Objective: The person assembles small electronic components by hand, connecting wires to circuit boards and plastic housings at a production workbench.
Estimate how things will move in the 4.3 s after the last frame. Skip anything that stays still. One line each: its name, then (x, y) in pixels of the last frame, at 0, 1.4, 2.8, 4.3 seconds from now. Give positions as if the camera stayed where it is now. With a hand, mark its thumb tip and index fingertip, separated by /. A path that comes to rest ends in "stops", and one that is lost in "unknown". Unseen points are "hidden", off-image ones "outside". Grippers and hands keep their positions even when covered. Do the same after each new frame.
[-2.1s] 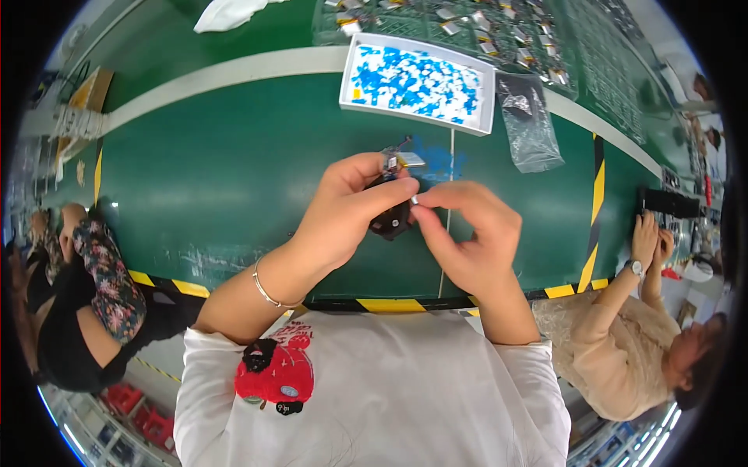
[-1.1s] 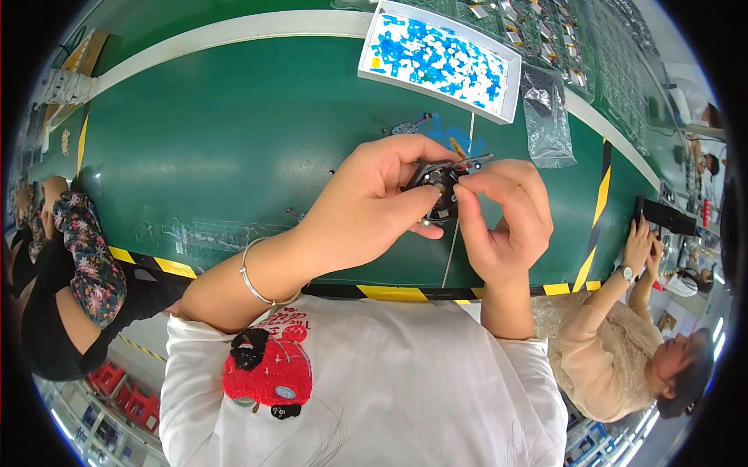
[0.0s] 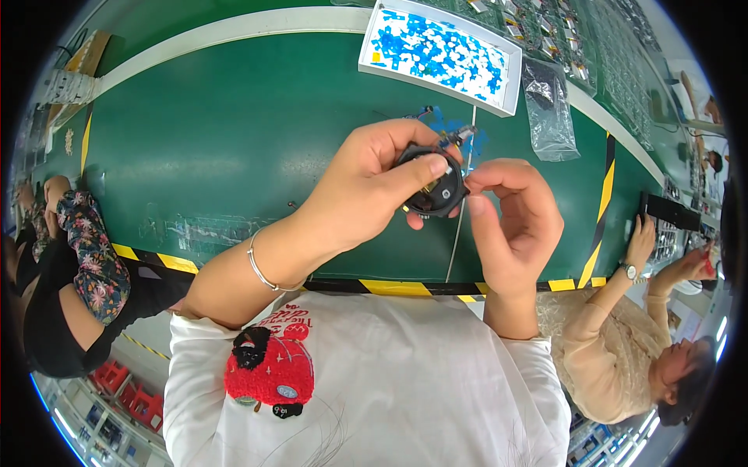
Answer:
round black watch housing: (430, 182) (428, 184) (596, 206) (671, 212)
circuit board with wired silver battery: (458, 137) (448, 132) (610, 211) (682, 217)
circuit board with wired silver battery: hidden hidden outside (465, 75)
left hand: (445, 162)/(457, 164) (430, 148)/(456, 160) outside (497, 82)/(501, 86)
right hand: (470, 196)/(480, 179) (467, 190)/(465, 179) (604, 213)/(607, 213) (526, 62)/(506, 35)

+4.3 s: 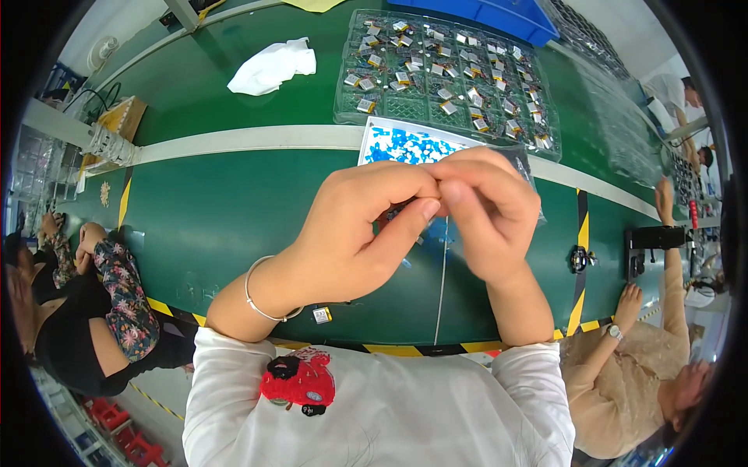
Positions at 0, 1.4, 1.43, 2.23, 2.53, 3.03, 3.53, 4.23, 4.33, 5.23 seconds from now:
circuit board with wired silver battery: (403, 210) (404, 202) (402, 205) (412, 207) (400, 201) (322, 216) stops
circuit board with wired silver battery: (366, 105) (366, 105) (366, 105) (366, 105) (366, 105) (366, 105) (378, 95) (412, 247) (412, 260) (410, 197)
left hand: (429, 205)/(432, 207) (428, 200)/(422, 212) (428, 200)/(422, 210) (410, 189)/(406, 198) (390, 190)/(391, 194) (334, 173)/(333, 161) (374, 90)/(372, 86) (403, 246)/(397, 246) (406, 253)/(403, 252) (414, 182)/(413, 183)
right hand: (451, 184)/(436, 168) (454, 187)/(457, 181) (456, 187)/(458, 182) (437, 182)/(440, 172) (459, 145)/(459, 139) (461, 144)/(458, 136) (470, 138)/(470, 135) (416, 234)/(422, 217) (424, 233)/(427, 218) (432, 168)/(428, 162)

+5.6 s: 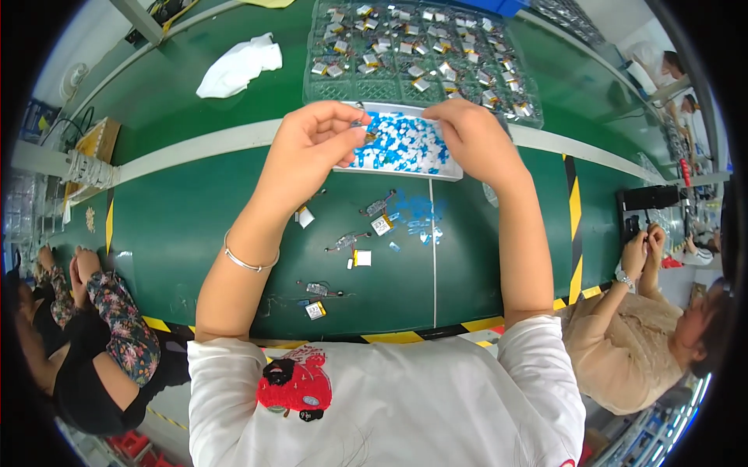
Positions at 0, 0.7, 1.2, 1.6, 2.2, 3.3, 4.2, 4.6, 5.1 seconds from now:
circuit board with wired silver battery: (365, 132) (348, 136) (430, 232) (445, 238) (451, 230) (518, 187) (493, 240) (474, 249) (462, 254)
tiny black rubber cap: hidden hidden hidden hidden hidden hidden (458, 220) (435, 235) (420, 229)
left hand: (367, 132)/(370, 123) (315, 114)/(311, 96) (415, 212)/(419, 177) (431, 243)/(431, 225) (413, 244)/(415, 240) (459, 146)/(463, 145) (440, 224)/(446, 221) (422, 244)/(425, 232) (405, 228)/(408, 229)
right hand: (444, 120)/(439, 112) (498, 188)/(502, 174) (456, 249)/(464, 233) (459, 248)/(462, 242) (445, 245)/(445, 226) (505, 193)/(511, 182) (468, 242)/(484, 223) (448, 246)/(462, 234) (435, 248)/(448, 237)

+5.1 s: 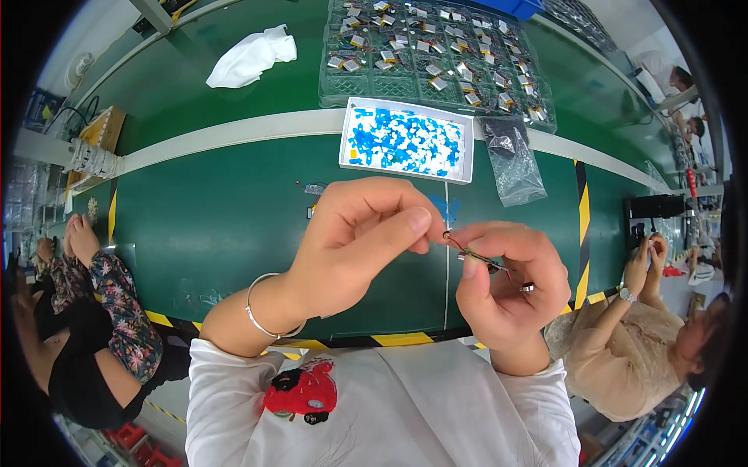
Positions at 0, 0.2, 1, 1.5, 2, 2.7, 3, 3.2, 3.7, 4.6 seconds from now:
circuit board with wired silver battery: (486, 260) (458, 241) (332, 230) stops
circuit board with wired silver battery: (351, 65) (351, 65) (352, 59) (352, 56) (336, 23) (436, 210) (422, 212) (444, 223) (410, 187) (411, 286)
left hand: (433, 233)/(435, 234) (378, 214)/(383, 214) (336, 79)/(336, 77) (339, 60)/(340, 55) (323, 34)/(328, 23) (439, 206)/(450, 222) (438, 209)/(445, 214) (438, 215)/(447, 223) (421, 192)/(423, 189) (337, 60)/(342, 52)
right hand: (460, 253)/(475, 243) (439, 235)/(444, 224) (475, 201)/(476, 194) (532, 205)/(536, 206) (544, 207)/(546, 207) (466, 201)/(467, 191) (451, 205)/(459, 189) (463, 194)/(476, 182) (452, 173)/(455, 168) (458, 132)/(460, 125)

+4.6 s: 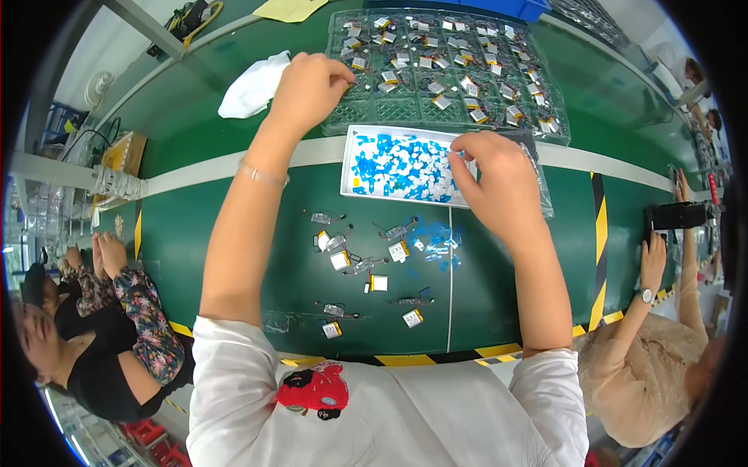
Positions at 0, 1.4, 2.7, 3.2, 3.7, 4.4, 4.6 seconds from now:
circuit board with wired silver battery: (349, 82) (432, 234) (416, 245) (411, 236) (409, 187) (502, 157) (506, 167)
round black watch housing: hidden (184, 273) (184, 273) (184, 273) (184, 273) (182, 251) (196, 246)
left hand: (343, 87)/(348, 78) (427, 211)/(429, 200) (427, 200)/(429, 204) (427, 192)/(433, 191) (407, 163)/(413, 160) (183, 241)/(174, 236) (204, 242)/(196, 233)
right hand: (461, 157)/(463, 150) (433, 202)/(439, 182) (450, 194)/(446, 179) (454, 190)/(451, 180) (457, 165)/(455, 140) (500, 143)/(501, 129) (495, 154)/(497, 135)

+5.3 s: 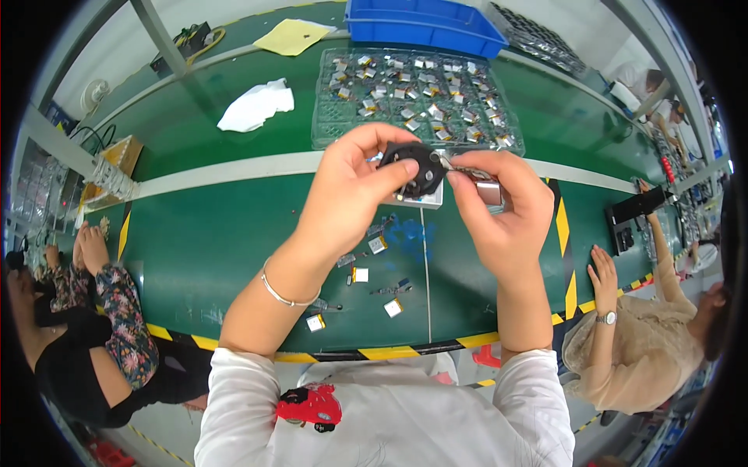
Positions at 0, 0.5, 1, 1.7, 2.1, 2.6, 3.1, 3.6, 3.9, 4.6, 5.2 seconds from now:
circuit board with wired silver battery: (480, 183) hidden hidden (450, 230) (446, 218) (448, 224) (448, 233) (441, 239) (445, 240) (432, 205) (430, 192)
round black watch housing: (414, 169) (365, 168) (317, 164) (433, 225) (339, 228) (345, 203) (345, 217) (345, 216) (348, 216) (335, 209) (363, 213)
left hand: (414, 169)/(417, 144) (342, 161)/(351, 137) (301, 139)/(316, 112) (381, 200)/(397, 161) (397, 212)/(417, 174) (399, 207)/(419, 179) (400, 216)/(422, 182) (403, 218)/(421, 190) (403, 223)/(419, 188) (394, 188)/(398, 180) (389, 195)/(408, 188)
right hand: (457, 178)/(459, 160) (387, 208)/(397, 195) (349, 194)/(368, 183) (423, 214)/(434, 208) (425, 202)/(433, 195) (429, 205)/(434, 196) (421, 216)/(432, 202) (430, 209)/(431, 209) (433, 217)/(432, 212) (408, 202)/(413, 172) (417, 200)/(416, 180)

